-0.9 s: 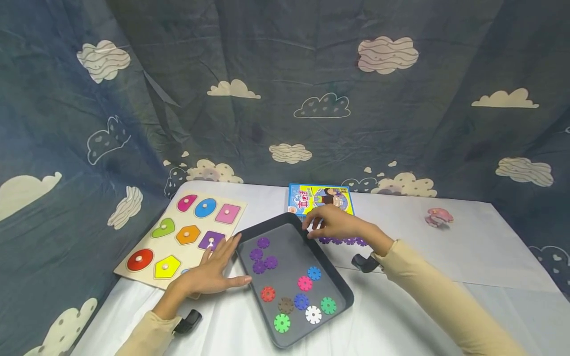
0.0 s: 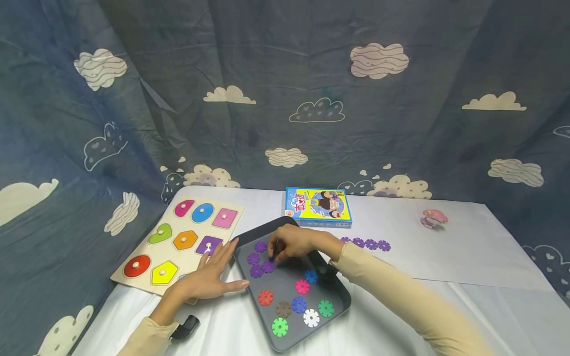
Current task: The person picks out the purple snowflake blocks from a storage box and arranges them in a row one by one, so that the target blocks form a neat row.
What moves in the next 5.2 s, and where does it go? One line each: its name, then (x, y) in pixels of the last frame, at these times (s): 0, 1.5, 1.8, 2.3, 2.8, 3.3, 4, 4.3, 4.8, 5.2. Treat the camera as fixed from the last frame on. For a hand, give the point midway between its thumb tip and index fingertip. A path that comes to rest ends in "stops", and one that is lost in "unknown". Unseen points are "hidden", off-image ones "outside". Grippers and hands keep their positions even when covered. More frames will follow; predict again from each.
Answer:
purple snowflake block: (268, 267) (270, 261) (281, 250) (318, 236) (362, 233) (393, 236) (401, 242) (399, 246) stops
right hand: (282, 259) (278, 264) (288, 254) (324, 237) (365, 232) (395, 231) (406, 240) (405, 243) stops

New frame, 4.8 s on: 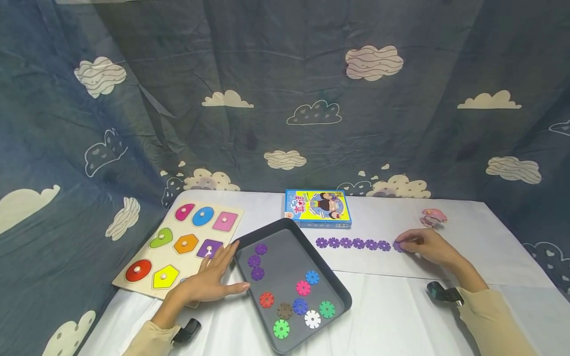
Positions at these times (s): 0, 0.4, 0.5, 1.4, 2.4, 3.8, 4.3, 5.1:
right hand: (404, 244) (402, 244) (402, 243) (402, 243) (391, 230) (339, 231) (318, 232) (283, 241)

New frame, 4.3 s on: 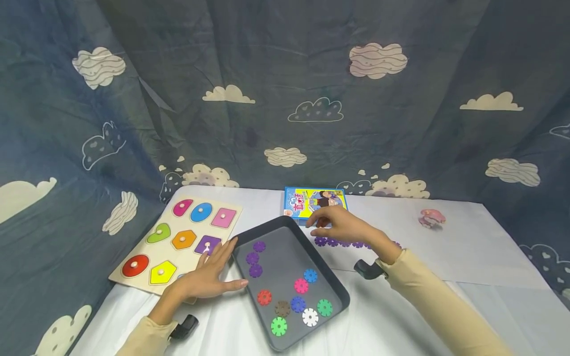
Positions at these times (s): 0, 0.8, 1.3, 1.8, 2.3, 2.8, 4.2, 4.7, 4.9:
purple snowflake block: (259, 246) (259, 246) (259, 246) (259, 248) (262, 247) (267, 248) (328, 230) (367, 228) (382, 229)
right hand: (317, 231) (282, 239) (270, 243) (269, 248) (270, 253) (275, 254) (333, 230) (372, 227) (387, 227)

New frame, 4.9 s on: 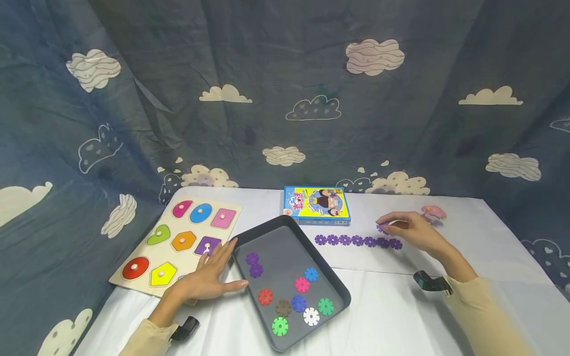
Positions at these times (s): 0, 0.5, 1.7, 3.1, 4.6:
purple snowflake block: (382, 227) (407, 235) (409, 241) stops
right hand: (387, 225) (409, 232) (413, 238) (414, 242) (400, 232)

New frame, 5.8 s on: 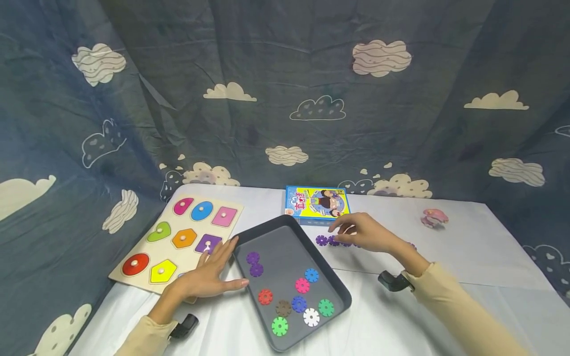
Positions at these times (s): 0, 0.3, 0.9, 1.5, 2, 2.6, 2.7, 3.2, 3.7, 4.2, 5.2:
purple snowflake block: (253, 258) (253, 258) (253, 258) (253, 258) (253, 257) (254, 257) (255, 257) (258, 255) (271, 246) (300, 233) (386, 229)
right hand: (341, 235) (323, 237) (293, 243) (269, 251) (261, 258) (261, 260) (262, 261) (266, 260) (276, 245) (306, 230) (389, 226)

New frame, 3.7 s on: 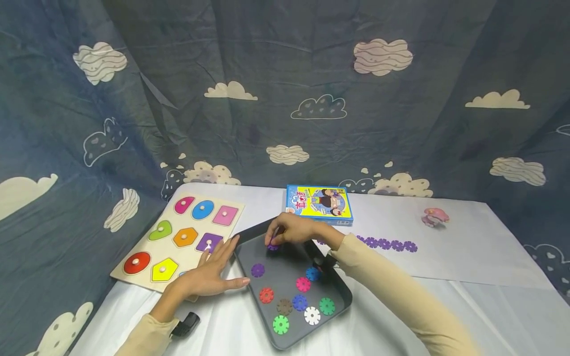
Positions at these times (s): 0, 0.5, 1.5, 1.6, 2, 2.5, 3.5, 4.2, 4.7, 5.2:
purple snowflake block: (272, 245) (301, 232) (387, 228) (395, 230) (419, 239) (429, 247) stops
right hand: (277, 244) (307, 229) (389, 226) (397, 226) (421, 234) (434, 242) (433, 245) (424, 236) (379, 227) (340, 231)

